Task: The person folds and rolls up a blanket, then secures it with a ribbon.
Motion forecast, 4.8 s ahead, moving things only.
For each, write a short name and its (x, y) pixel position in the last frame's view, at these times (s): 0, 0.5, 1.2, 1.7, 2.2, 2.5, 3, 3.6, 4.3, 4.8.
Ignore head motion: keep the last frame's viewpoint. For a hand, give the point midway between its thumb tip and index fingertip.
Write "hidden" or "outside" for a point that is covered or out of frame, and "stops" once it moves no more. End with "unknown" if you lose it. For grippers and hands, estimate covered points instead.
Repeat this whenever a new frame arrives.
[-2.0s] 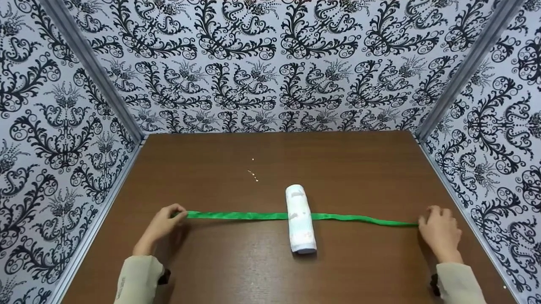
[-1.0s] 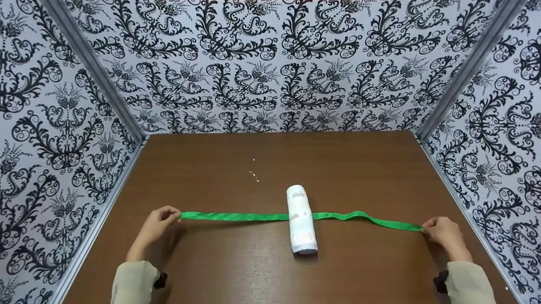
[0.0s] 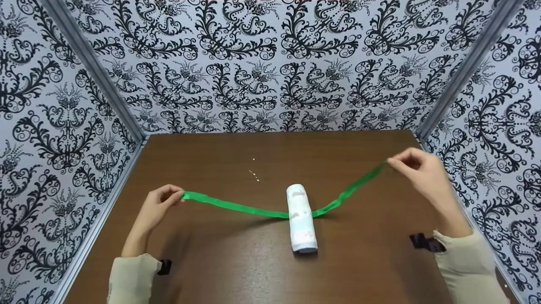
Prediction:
green satin ribbon: (286, 215) (285, 215) (239, 199) (289, 222) (302, 214) (273, 238) (292, 217) (295, 215) (299, 214) (300, 215)
left hand: (185, 195) (189, 192) (198, 185) (211, 183) (238, 192) (267, 203) (267, 209) (276, 218) (290, 225) (290, 224)
right hand: (392, 164) (342, 160) (251, 221) (237, 257) (251, 213) (270, 204) (324, 188) (372, 195) (384, 232) (382, 245)

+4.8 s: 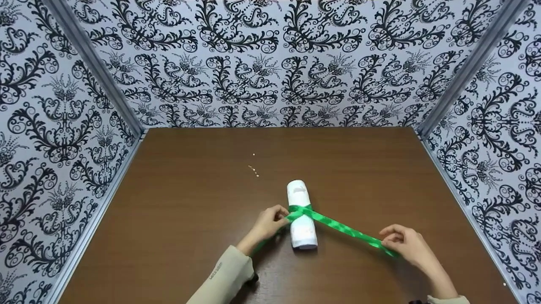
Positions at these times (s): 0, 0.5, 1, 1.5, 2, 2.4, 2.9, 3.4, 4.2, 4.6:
left hand: (290, 220) (284, 219) (298, 216) (301, 216) (301, 214) (299, 211) (298, 208) (300, 207) (300, 210) (300, 212)
right hand: (382, 242) (377, 249) (341, 230) (317, 221) (313, 219) (313, 220) (313, 222) (308, 219) (303, 204) (304, 208)

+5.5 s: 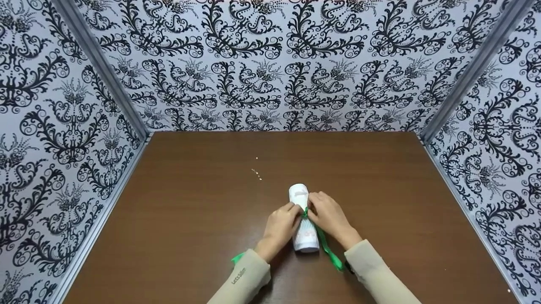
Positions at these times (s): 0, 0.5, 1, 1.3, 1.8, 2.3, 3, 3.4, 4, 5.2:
left hand: (302, 217) (302, 216) (301, 217) (299, 218) (298, 223) (290, 224) (275, 223) (276, 224) (282, 226) (302, 216)
right hand: (310, 210) (310, 210) (311, 211) (317, 220) (319, 209) (333, 209) (349, 218) (346, 223) (340, 226) (304, 213)

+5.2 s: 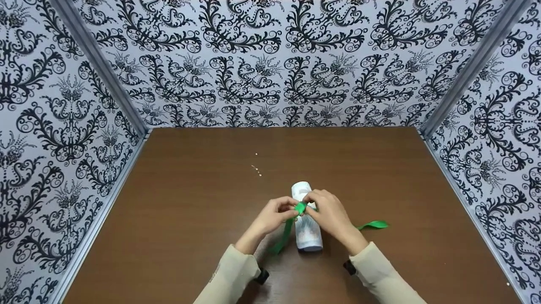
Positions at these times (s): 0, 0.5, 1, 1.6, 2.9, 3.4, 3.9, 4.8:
right hand: (305, 209) (307, 206) (307, 203) (308, 202) (324, 217) (328, 201) (308, 181) (269, 181)

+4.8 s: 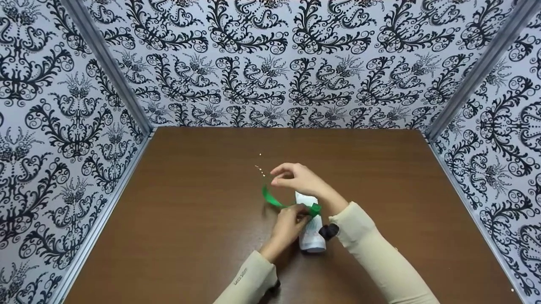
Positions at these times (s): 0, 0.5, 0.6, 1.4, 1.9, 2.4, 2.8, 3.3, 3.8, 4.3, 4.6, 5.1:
left hand: (313, 217) (312, 216) (312, 216) (313, 213) (314, 213) (308, 212) (301, 206) (299, 213) (293, 217) (300, 249) (316, 263) (339, 245)
right hand: (273, 182) (293, 189) (297, 190) (310, 205) (313, 208) stops

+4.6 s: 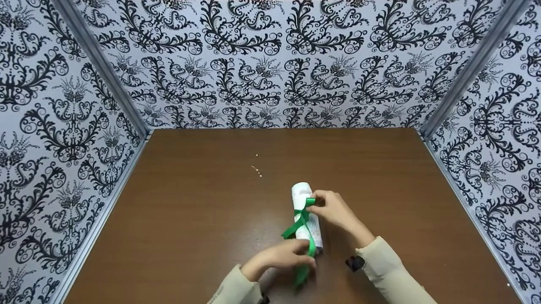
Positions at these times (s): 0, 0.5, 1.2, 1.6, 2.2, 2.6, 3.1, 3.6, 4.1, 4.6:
left hand: (313, 262) (335, 244) (326, 239) (301, 212) (305, 215) (307, 215) (303, 215) (301, 213) stops
right hand: (309, 210) (309, 212) (309, 212) (308, 213) (307, 211) (307, 212) (309, 212) (313, 217) (312, 224) (318, 220)

